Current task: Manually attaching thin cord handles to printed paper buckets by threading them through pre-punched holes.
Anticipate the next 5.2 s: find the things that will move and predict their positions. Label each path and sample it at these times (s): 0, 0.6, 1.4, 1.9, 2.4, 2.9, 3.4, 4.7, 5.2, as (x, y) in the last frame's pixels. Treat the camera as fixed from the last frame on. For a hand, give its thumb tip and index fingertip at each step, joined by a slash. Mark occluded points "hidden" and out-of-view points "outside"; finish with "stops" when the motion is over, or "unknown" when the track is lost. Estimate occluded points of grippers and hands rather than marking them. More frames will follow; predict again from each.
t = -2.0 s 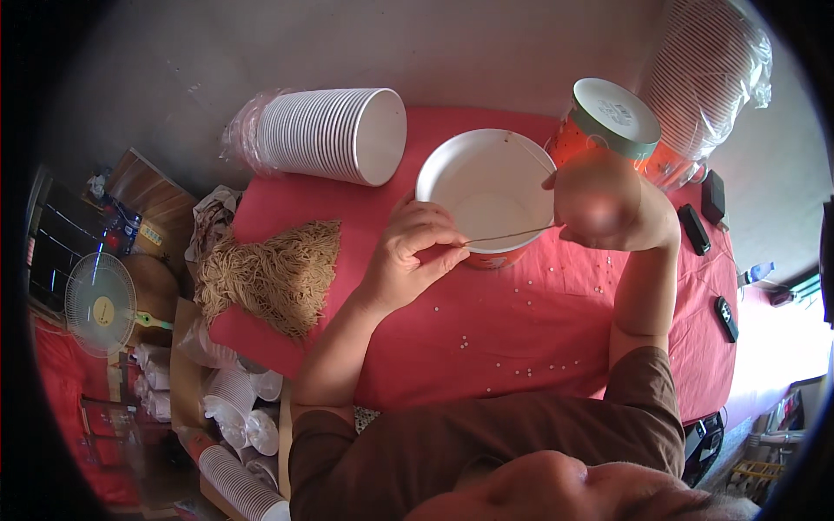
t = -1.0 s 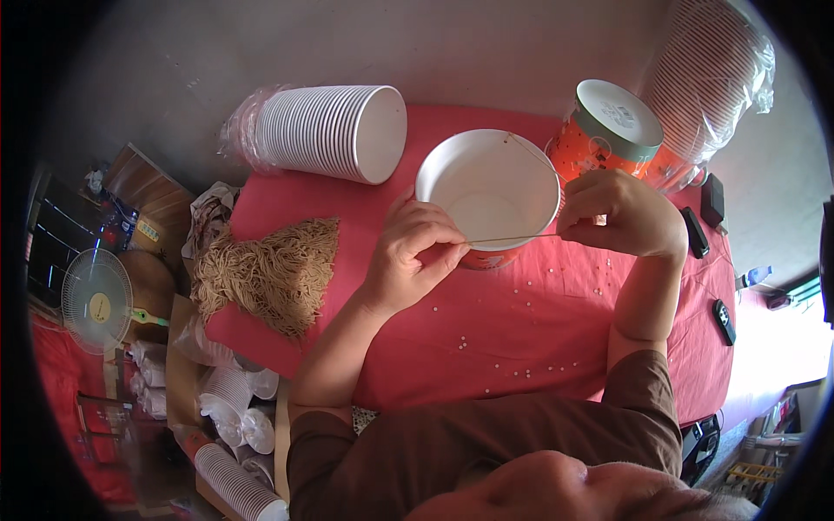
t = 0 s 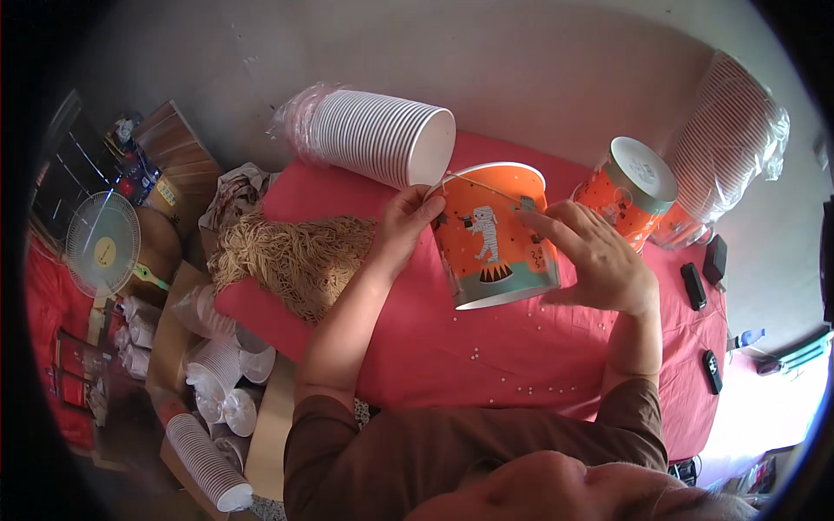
orange printed paper bucket: (495, 236) (620, 107) (633, 182) (625, 195) stops
orange printed paper bucket: (430, 148) (430, 148) (430, 148) (430, 148) (430, 148) (430, 148) (430, 148) (462, 159) (498, 226)
thin tan cord: (486, 188) (537, 202) (596, 222) (597, 247) (597, 247) (597, 247) hidden hidden hidden
left hand: (439, 199)/(445, 194) (450, 222)/(453, 217) (457, 236)/(457, 231) (455, 237)/(455, 232) unknown
right hand: (547, 295)/(525, 217) (695, 94)/(672, 87) (675, 148)/(672, 178) (666, 167)/(659, 191) (666, 167)/(656, 198) (676, 163)/(674, 164) (472, 191)/(470, 167) (464, 205)/(467, 202) (516, 249)/(512, 236)

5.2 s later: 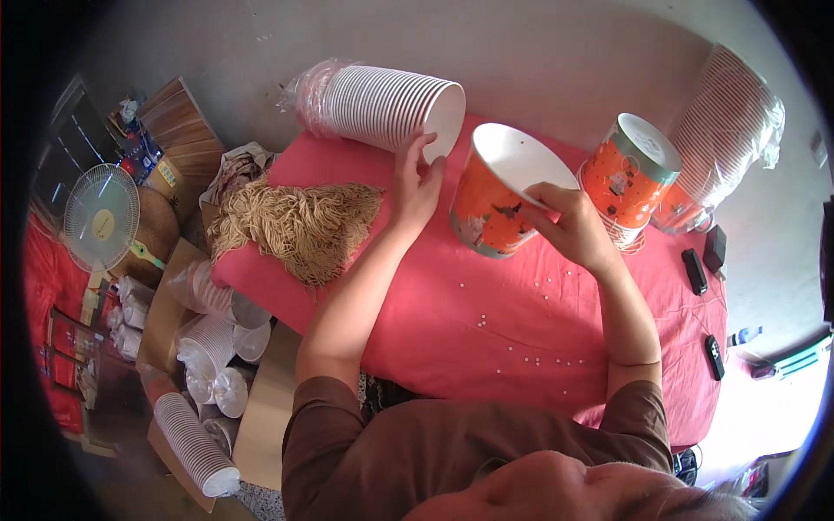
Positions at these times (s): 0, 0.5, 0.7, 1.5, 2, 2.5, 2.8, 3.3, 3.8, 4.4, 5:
orange printed paper bucket: (511, 190) (509, 221) (509, 224) (526, 224) (527, 217) stops
thin tan cord: hidden hidden hidden hidden hidden hidden (336, 202) (415, 212) (498, 250) stops
left hand: (441, 163)/(427, 135) (452, 192)/(452, 162) (451, 191)/(455, 166) (361, 155)/(366, 147) (335, 193)/(331, 191) (335, 200)/(333, 198) (335, 206)/(332, 203) (407, 218)/(406, 215) (490, 257)/(491, 256) (489, 262)/(498, 258) (488, 259)/(486, 254)
right hand: (528, 212)/(525, 199) (522, 278)/(517, 261) (541, 271)/(535, 257) (525, 278)/(519, 267) (517, 266)/(523, 262) (511, 267)/(521, 258) (510, 268)/(520, 259) (510, 267)/(521, 259) (510, 263)/(512, 241) (510, 272)/(504, 253) (515, 253)/(514, 236)

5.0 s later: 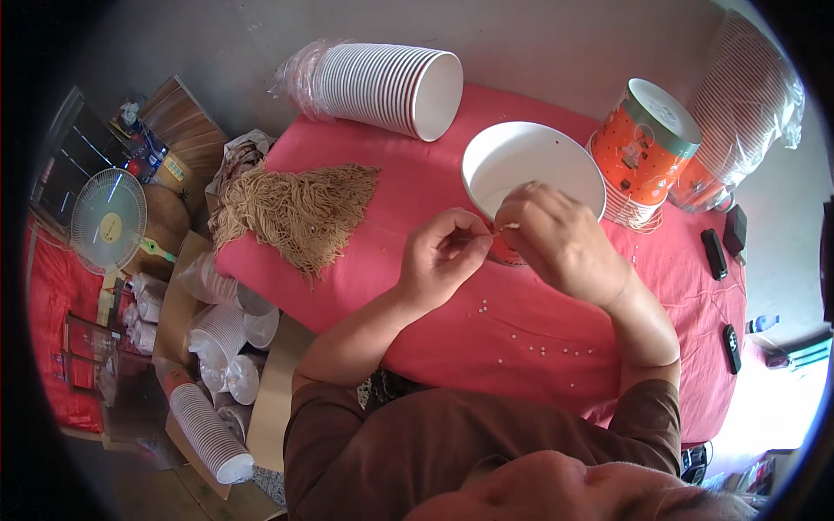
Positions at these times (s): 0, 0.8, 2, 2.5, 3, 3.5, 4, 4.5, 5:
orange printed paper bucket: (532, 190) (538, 195) (538, 195) (538, 195) (545, 195) (554, 195) (575, 190) (575, 190) (538, 174)
thin tan cord: (496, 233) (510, 228) (561, 204) (533, 235) (533, 238) (533, 235) (526, 249) (509, 197) (509, 195)
left hand: (485, 241)/(482, 236) (497, 236)/(486, 234) (492, 232)/(484, 220) (471, 240)/(495, 231) (475, 234)/(476, 228) (479, 243)/(481, 236) (475, 167)/(484, 160) (442, 155)/(460, 144) (455, 169)/(478, 160)
right hand: (513, 234)/(510, 216) (531, 221)/(524, 213) (749, 138)/(742, 135) (631, 243)/(623, 230) (555, 243)/(569, 241) (553, 238)/(561, 235) (534, 245)/(543, 237) (534, 205)/(536, 187) (533, 200)/(540, 193)

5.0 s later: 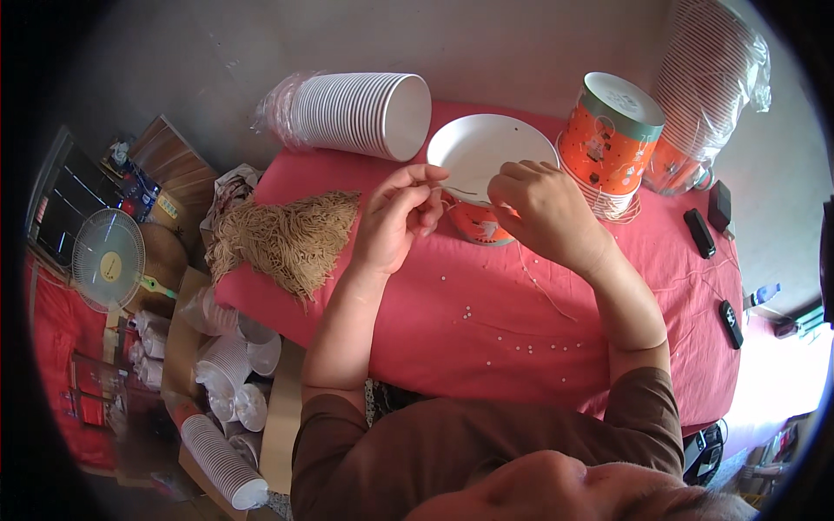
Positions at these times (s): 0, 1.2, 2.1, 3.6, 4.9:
thin tan cord: (474, 203) (476, 197) (469, 213) (477, 223) (466, 206)
left hand: (421, 186)/(441, 174) (459, 195)/(463, 195) (447, 188)/(454, 195) (468, 208)/(466, 202) (450, 198)/(454, 199)
right hand: (499, 205)/(505, 198) (493, 193)/(483, 184) (479, 211)/(471, 192) (479, 202)/(483, 196) (471, 212)/(474, 193)

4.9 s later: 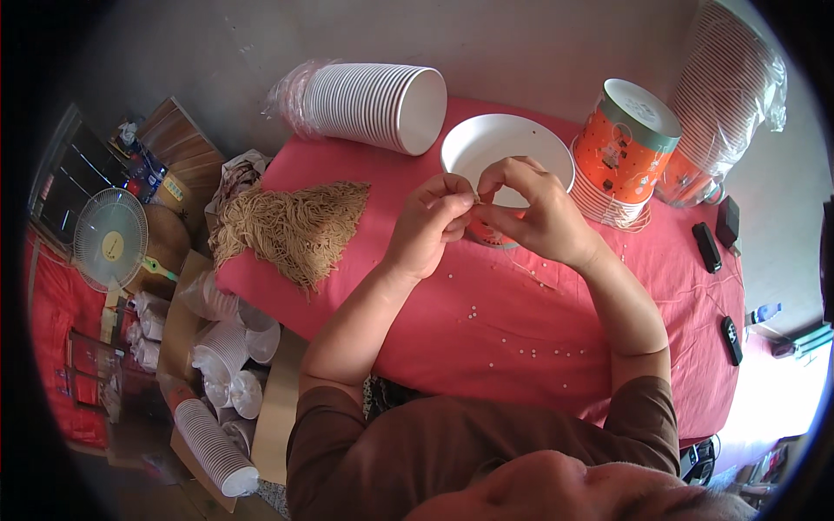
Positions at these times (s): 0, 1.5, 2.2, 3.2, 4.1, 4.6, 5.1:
thin tan cord: (480, 204) (482, 197) (487, 195) (486, 210) (530, 174) (529, 176) (533, 184)
left hand: (464, 195)/(468, 197) (471, 199)/(473, 192) (470, 193)/(469, 189) (478, 216)/(475, 207) (477, 215)/(475, 209) (477, 223)/(479, 210) (485, 221)/(484, 211)
right hand: (484, 211)/(490, 192) (494, 207)/(495, 195) (503, 204)/(505, 187) (501, 227)/(495, 206) (584, 143)/(592, 140) (582, 138)/(590, 135) (584, 158)/(589, 152)

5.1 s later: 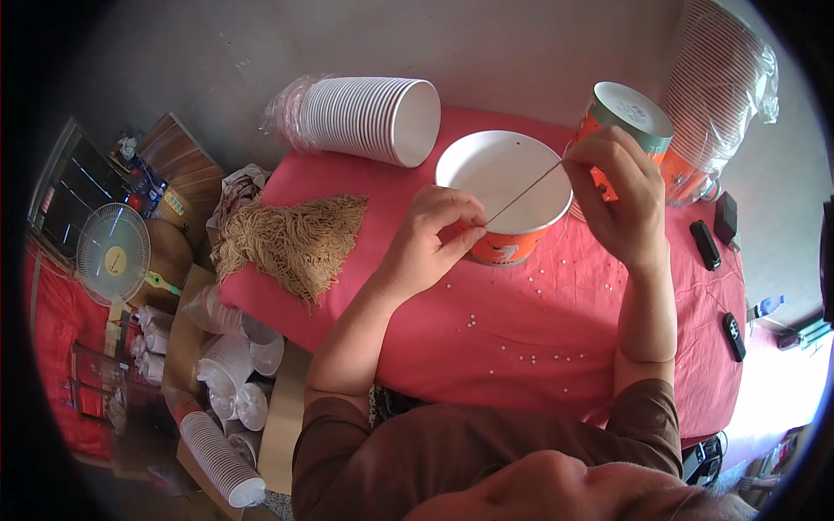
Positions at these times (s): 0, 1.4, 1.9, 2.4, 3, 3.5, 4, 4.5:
orange printed paper bucket: (503, 197) (480, 179) (479, 180) (479, 180) (479, 180) (479, 180) (479, 180) (489, 177)
thin tan cord: (524, 193) (530, 143) (463, 167) (497, 203) (486, 202) (469, 177) (477, 177) (489, 170)
left hand: (479, 230)/(478, 221) (423, 180)/(420, 170) (474, 221)/(468, 204) (477, 226)/(483, 208) (470, 221)/(468, 220) (472, 231)/(468, 226) (476, 226)/(475, 211) (471, 218)/(468, 206)
right hand: (572, 165)/(576, 158) (671, 180)/(652, 167) (564, 170)/(542, 143) (519, 192)/(509, 180) (528, 187)/(521, 180) (502, 244)/(483, 206) (512, 211)/(510, 205) (521, 203)/(523, 197)

